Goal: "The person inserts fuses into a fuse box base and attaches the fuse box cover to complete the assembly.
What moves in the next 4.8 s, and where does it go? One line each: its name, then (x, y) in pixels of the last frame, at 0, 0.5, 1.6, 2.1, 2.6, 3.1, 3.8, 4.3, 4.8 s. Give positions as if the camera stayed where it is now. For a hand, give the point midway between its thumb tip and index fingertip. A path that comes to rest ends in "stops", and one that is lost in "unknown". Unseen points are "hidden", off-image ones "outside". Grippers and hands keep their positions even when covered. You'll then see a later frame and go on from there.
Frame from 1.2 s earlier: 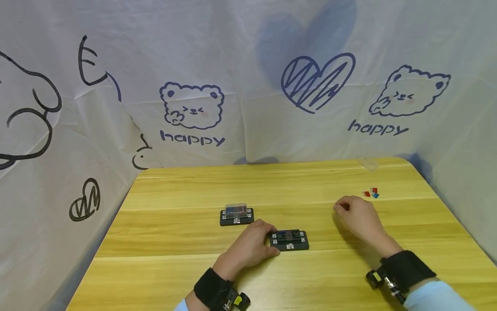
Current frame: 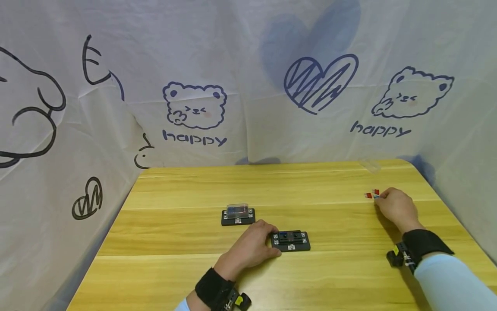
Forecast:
blue blade fuse: (377, 197) hidden (318, 215) (292, 229) (285, 234) (284, 236) hidden hidden hidden
right hand: (371, 197) (368, 204) (314, 212) (290, 224) (280, 230) stops

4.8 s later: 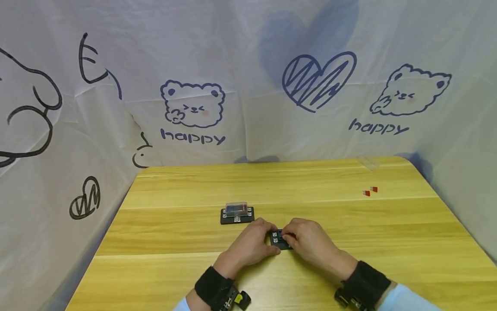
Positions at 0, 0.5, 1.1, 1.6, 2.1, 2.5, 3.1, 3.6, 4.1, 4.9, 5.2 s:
red blade fuse: (367, 193) (367, 193) (367, 193) (367, 193) (367, 193) (367, 192) (366, 194) (366, 197) (349, 198) (302, 219) (298, 223)
right hand: (279, 232) (279, 231) (293, 227) (332, 205) (359, 190) (358, 190) (360, 194) (359, 196) (340, 198) (298, 218) (294, 221)

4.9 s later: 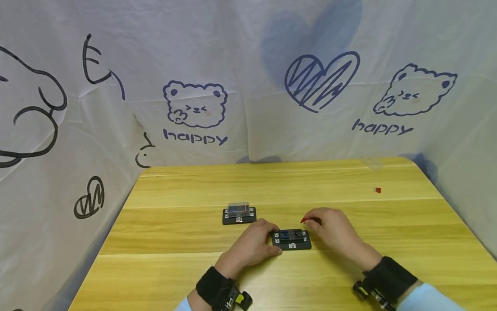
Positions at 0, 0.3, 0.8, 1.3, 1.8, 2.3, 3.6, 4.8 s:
red blade fuse: (304, 220) (300, 224) (297, 228) stops
right hand: (300, 218) (296, 222) (293, 224) (293, 224) (293, 225) (293, 225) (293, 226) (325, 205)

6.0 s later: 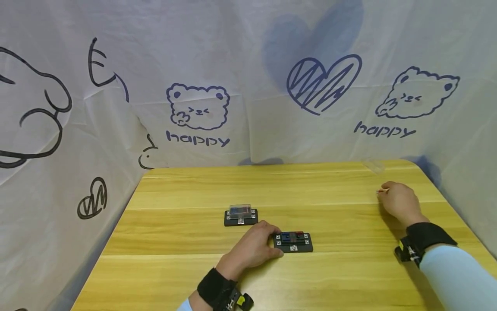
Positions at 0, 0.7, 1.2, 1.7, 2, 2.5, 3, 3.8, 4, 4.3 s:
red blade fuse: (381, 191) (377, 195) (374, 198) (360, 204) (341, 209) (315, 220) (302, 234) stops
right hand: (372, 188) (370, 192) (367, 198) (353, 201) (335, 207) (309, 218) (298, 231) stops

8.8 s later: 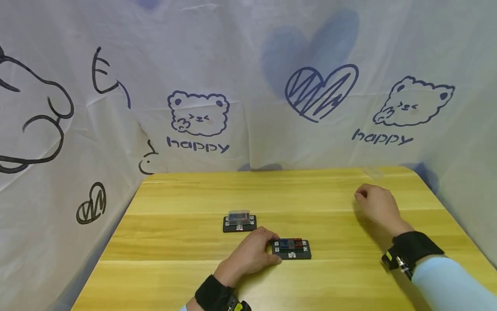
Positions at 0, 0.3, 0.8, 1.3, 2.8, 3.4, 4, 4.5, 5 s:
clear plastic fuse box cover: (372, 172) (372, 172) (372, 172) (370, 172) (338, 183) (307, 208) (302, 221) (295, 238) (297, 247)
right hand: (349, 192) (360, 186) (367, 179) (367, 175) (336, 183) (306, 209) (296, 214) (287, 232) (289, 240)

